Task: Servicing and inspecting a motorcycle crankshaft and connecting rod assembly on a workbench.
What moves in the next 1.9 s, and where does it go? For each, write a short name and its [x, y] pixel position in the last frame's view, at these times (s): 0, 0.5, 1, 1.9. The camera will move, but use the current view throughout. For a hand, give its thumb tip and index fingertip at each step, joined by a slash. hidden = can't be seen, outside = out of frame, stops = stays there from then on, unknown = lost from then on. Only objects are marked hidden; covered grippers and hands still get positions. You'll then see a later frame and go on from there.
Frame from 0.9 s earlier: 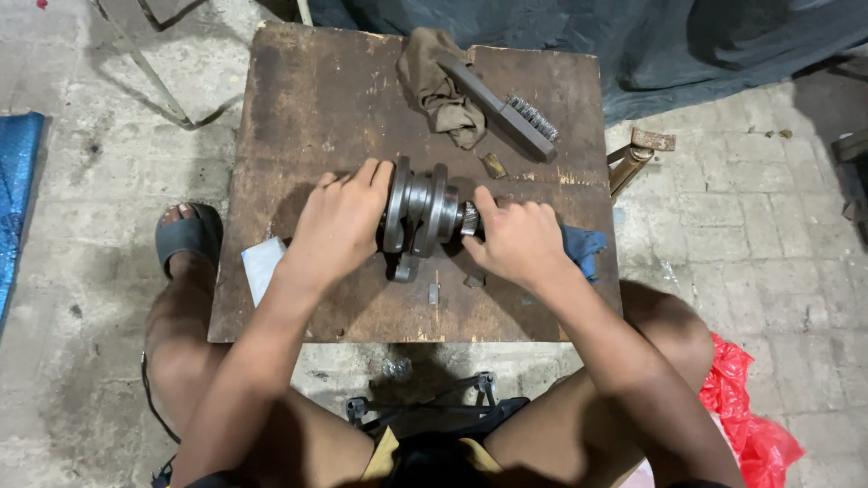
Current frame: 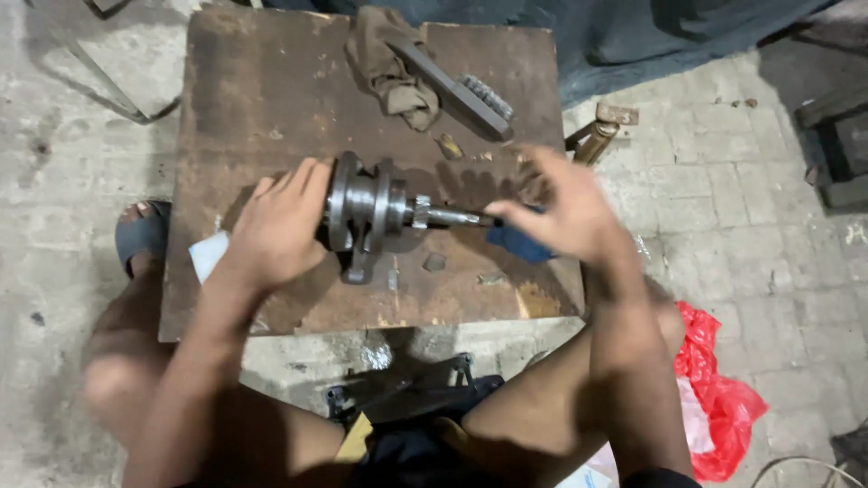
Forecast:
steel crankshaft with connecting rod: [369, 206] [376, 207] [399, 212] [368, 222]
left hand: [313, 242]/[332, 179] [381, 225]/[338, 171] [396, 241]/[316, 179] [367, 304]/[346, 297]
right hand: [491, 211]/[509, 153] [639, 222]/[640, 204] [643, 243]/[636, 228] [497, 283]/[495, 277]

